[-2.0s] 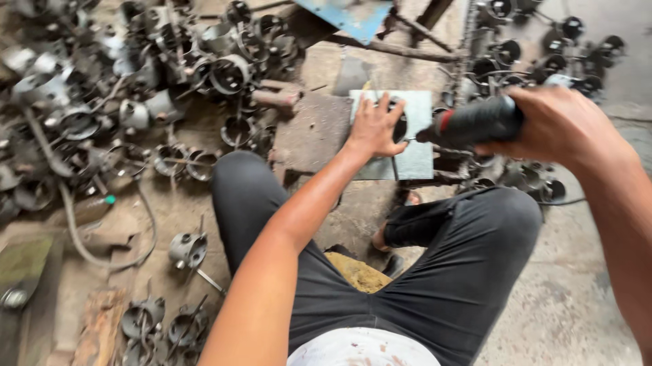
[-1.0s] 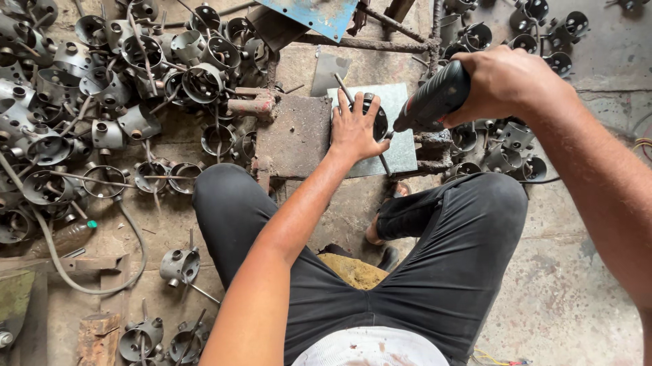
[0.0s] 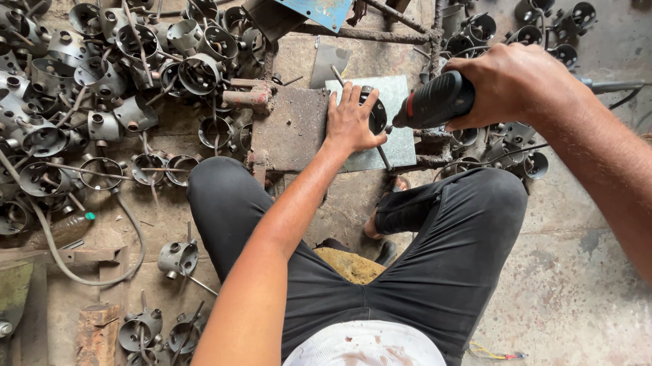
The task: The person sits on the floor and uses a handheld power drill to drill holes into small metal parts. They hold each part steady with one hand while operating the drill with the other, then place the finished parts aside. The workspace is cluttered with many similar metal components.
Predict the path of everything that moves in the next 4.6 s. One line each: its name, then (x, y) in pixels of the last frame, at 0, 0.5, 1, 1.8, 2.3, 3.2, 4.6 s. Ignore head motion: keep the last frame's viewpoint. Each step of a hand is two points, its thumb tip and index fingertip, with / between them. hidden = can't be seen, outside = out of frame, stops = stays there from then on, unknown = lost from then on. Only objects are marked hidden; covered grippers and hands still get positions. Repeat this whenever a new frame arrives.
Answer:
dark power drill with red switch: (436, 101) (435, 100) (437, 102) (435, 101) (431, 103) (427, 105) (423, 103)
right hand: (460, 123)/(456, 80) (457, 120)/(451, 77) (461, 121)/(455, 80) (457, 118)/(450, 78) (455, 120)/(444, 79) (451, 122)/(437, 79) (447, 116)/(435, 78)

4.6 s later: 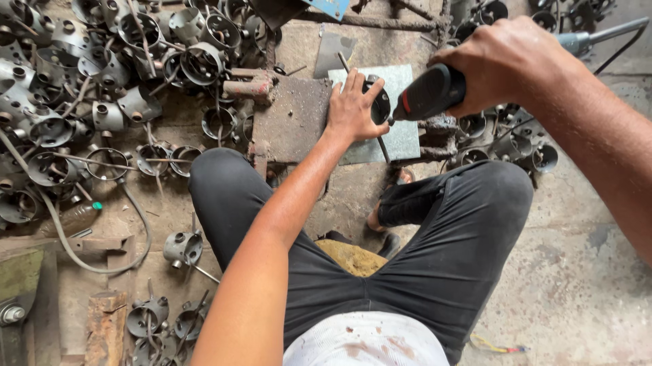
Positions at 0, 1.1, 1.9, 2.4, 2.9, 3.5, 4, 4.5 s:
dark power drill with red switch: (430, 94) (431, 93) (435, 95) (433, 93) (433, 92) (437, 91) (441, 94) (480, 89)
right hand: (455, 107)/(443, 68) (455, 108)/(448, 68) (475, 113)/(420, 44) (452, 119)/(440, 62) (453, 114)/(457, 68) (463, 108)/(463, 64) (474, 115)/(472, 68) (501, 116)/(522, 71)

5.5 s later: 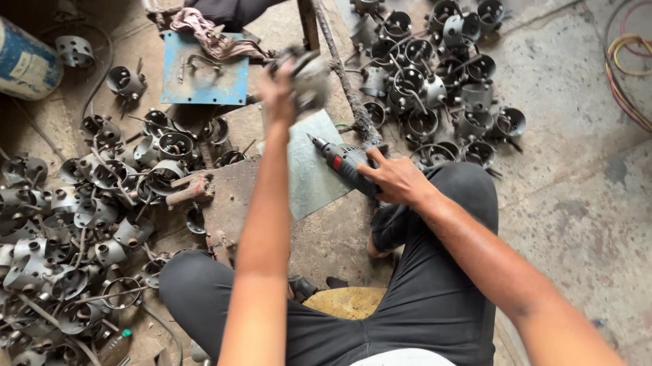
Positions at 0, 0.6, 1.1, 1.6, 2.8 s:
dark power drill with red switch: (351, 166) (343, 163) (335, 137) (343, 134) (331, 151)
cylindrical metal part with rods: (166, 256) (166, 256) (166, 256) (166, 256) (195, 284)
left hand: (286, 72)/(276, 74) (173, 154)/(149, 140) (192, 267)/(171, 277) (210, 239)/(171, 226) (204, 279)/(174, 297)
right hand: (381, 194)/(361, 165) (369, 191)/(356, 157) (362, 169)/(346, 137) (360, 161)/(346, 131) (368, 183)/(329, 142)

